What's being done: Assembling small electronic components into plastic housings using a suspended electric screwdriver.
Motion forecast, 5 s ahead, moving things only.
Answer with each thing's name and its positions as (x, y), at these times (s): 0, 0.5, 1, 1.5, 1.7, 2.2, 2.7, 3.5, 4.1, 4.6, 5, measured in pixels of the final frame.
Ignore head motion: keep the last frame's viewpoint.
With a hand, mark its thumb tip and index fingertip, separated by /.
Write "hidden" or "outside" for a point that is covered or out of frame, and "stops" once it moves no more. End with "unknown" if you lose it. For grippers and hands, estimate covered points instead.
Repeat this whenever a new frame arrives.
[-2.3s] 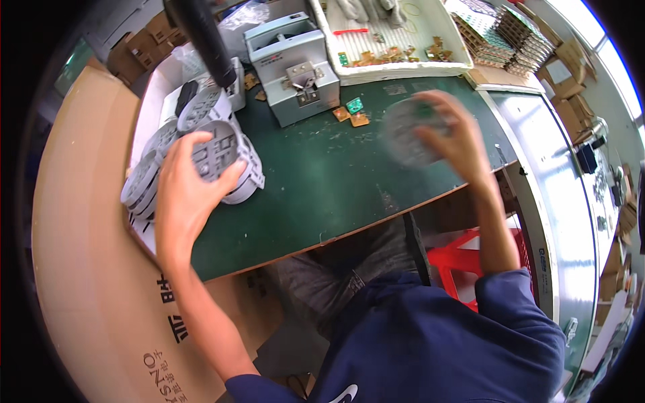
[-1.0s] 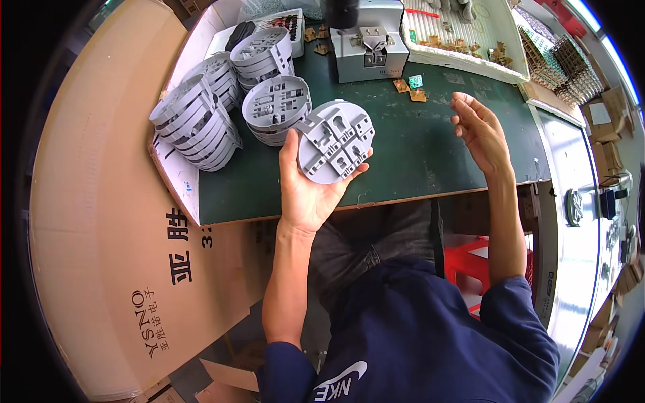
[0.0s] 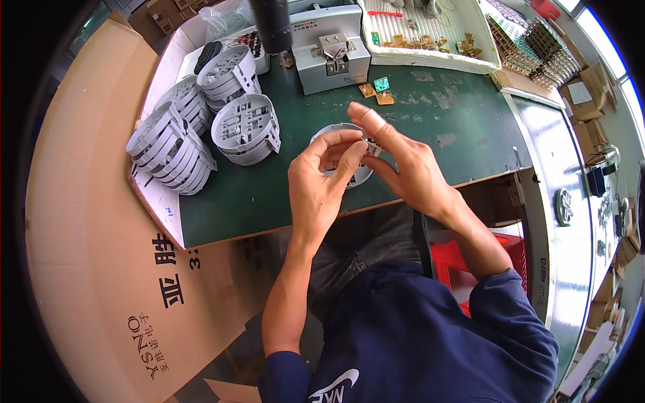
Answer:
small green and brown circuit board: (371, 146) (376, 150) (376, 160) (336, 133) stops
black electric screwdriver: (271, 22) (271, 22) (271, 22) (271, 22) (271, 22) (271, 22) (248, 21) (333, 17) (346, 49) (337, 53) (331, 53)
left hand: (365, 147)/(359, 136) (358, 167)/(353, 146) (360, 170)/(355, 155) (374, 179)/(322, 130) (372, 178)/(328, 130) (372, 178)/(333, 136) stops
right hand: (365, 157)/(356, 106) (379, 160)/(364, 137) (380, 167)/(362, 146) (349, 137)/(338, 121) (349, 139)/(338, 120) (356, 142)/(349, 127) outside outside (304, 45)/(308, 14) (296, 59)/(316, 64) (292, 68)/(298, 52)

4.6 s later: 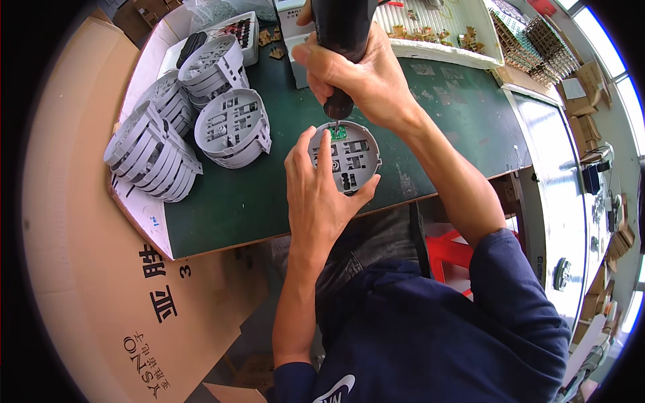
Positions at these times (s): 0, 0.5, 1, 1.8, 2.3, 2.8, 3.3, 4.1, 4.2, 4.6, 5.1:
round grey plastic housing: (345, 157) (344, 159) (345, 159) (360, 181) (547, 169) (581, 216) stops
round grey plastic housing: (231, 122) (231, 122) (231, 122) (236, 117) (299, 153) (332, 151) (297, 167) (331, 158) (334, 158) (340, 162) (340, 162)
small green and brown circuit board: (384, 93) (384, 93) (384, 93) (384, 93) (384, 93) (388, 94) (411, 92) (389, 108) (384, 121) (375, 147) (373, 162)
black electric screwdriver: (342, 42) (334, 42) (325, 38) (282, 27) stops
left hand: (371, 178)/(324, 133) (372, 177)/(326, 133) (370, 175)/(326, 131) (262, 125)/(224, 100) (312, 182)/(291, 120) (352, 187)/(328, 112) (234, 158)/(307, 122) (355, 173)/(323, 129) (361, 173)/(330, 132) (356, 154)/(354, 140) (355, 167)/(353, 153)
right hand: (294, 48)/(316, 54) (288, 59)/(293, 41) (273, 60)/(282, 31) (341, 173)/(334, 107) (552, 166)/(555, 151) (386, 98)/(392, 85) (401, 92)/(395, 91) (389, 114)/(374, 98) (382, 126)/(366, 108) (375, 157)/(360, 128) (374, 168)/(359, 141)

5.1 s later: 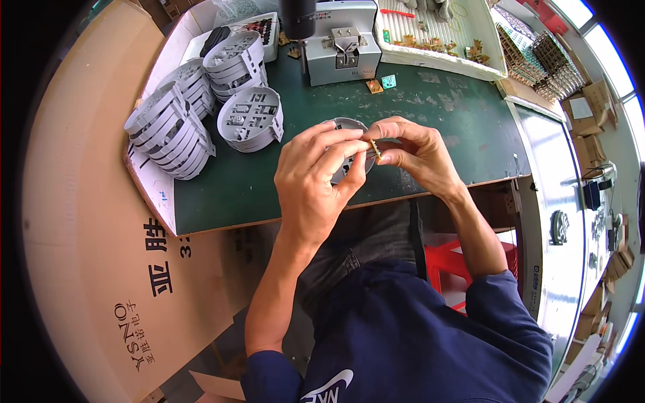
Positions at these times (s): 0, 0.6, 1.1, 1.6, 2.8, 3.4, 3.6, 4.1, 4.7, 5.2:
small green and brown circuit board: (375, 148) (331, 127) (332, 128) (328, 128) (353, 127) (348, 134) (355, 136) (349, 139) (354, 139) (350, 133)
left hand: (360, 157)/(358, 144) (363, 177)/(319, 122) (364, 178)/(324, 129) (363, 176)/(321, 127) (356, 138)/(351, 123) (354, 143)/(350, 134) (359, 144)/(354, 136) (356, 145)/(350, 137) (361, 151)/(351, 141) (363, 155)/(350, 138)
right hand: (377, 160)/(365, 135) (341, 132)/(331, 116) (343, 135)/(335, 113) (343, 136)/(341, 118) (382, 132)/(356, 112) (372, 145)/(355, 121) (378, 146)/(359, 122) (377, 151)/(358, 127) (377, 156)/(357, 123) (377, 152)/(359, 120)

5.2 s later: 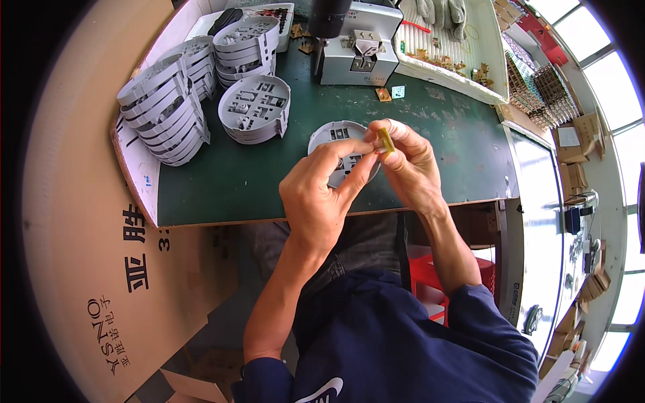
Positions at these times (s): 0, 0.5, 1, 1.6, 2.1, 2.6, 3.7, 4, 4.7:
small green and brown circuit board: (386, 140) (338, 129) (337, 127) (335, 128) (341, 118) (376, 124) (365, 135) (366, 140) (351, 126)
left hand: (373, 162)/(363, 144) (374, 180)/(320, 126) (366, 176)/(326, 130) (361, 180)/(325, 131) (366, 179)/(323, 127) (356, 149)/(350, 132) (353, 153)/(347, 144) (352, 155)/(347, 148) (373, 180)/(321, 124)
right hand: (388, 161)/(372, 126) (351, 136)/(342, 116) (358, 140)/(349, 121) (353, 136)/(348, 119) (352, 127)/(339, 102) (378, 142)/(362, 110) (366, 152)/(354, 120) (368, 156)/(356, 123) (357, 133)/(353, 114)

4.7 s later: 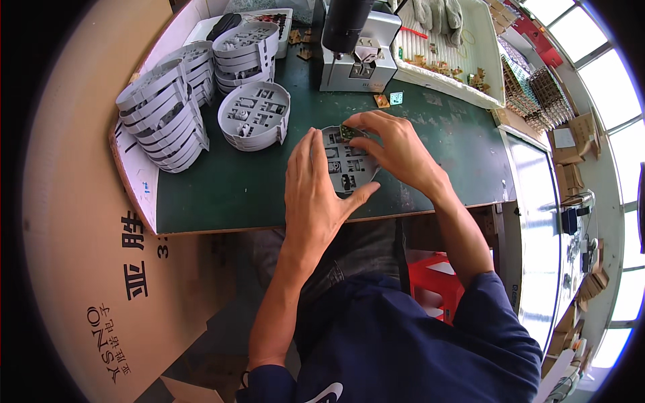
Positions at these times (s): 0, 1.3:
small green and brown circuit board: (350, 133) (337, 134)

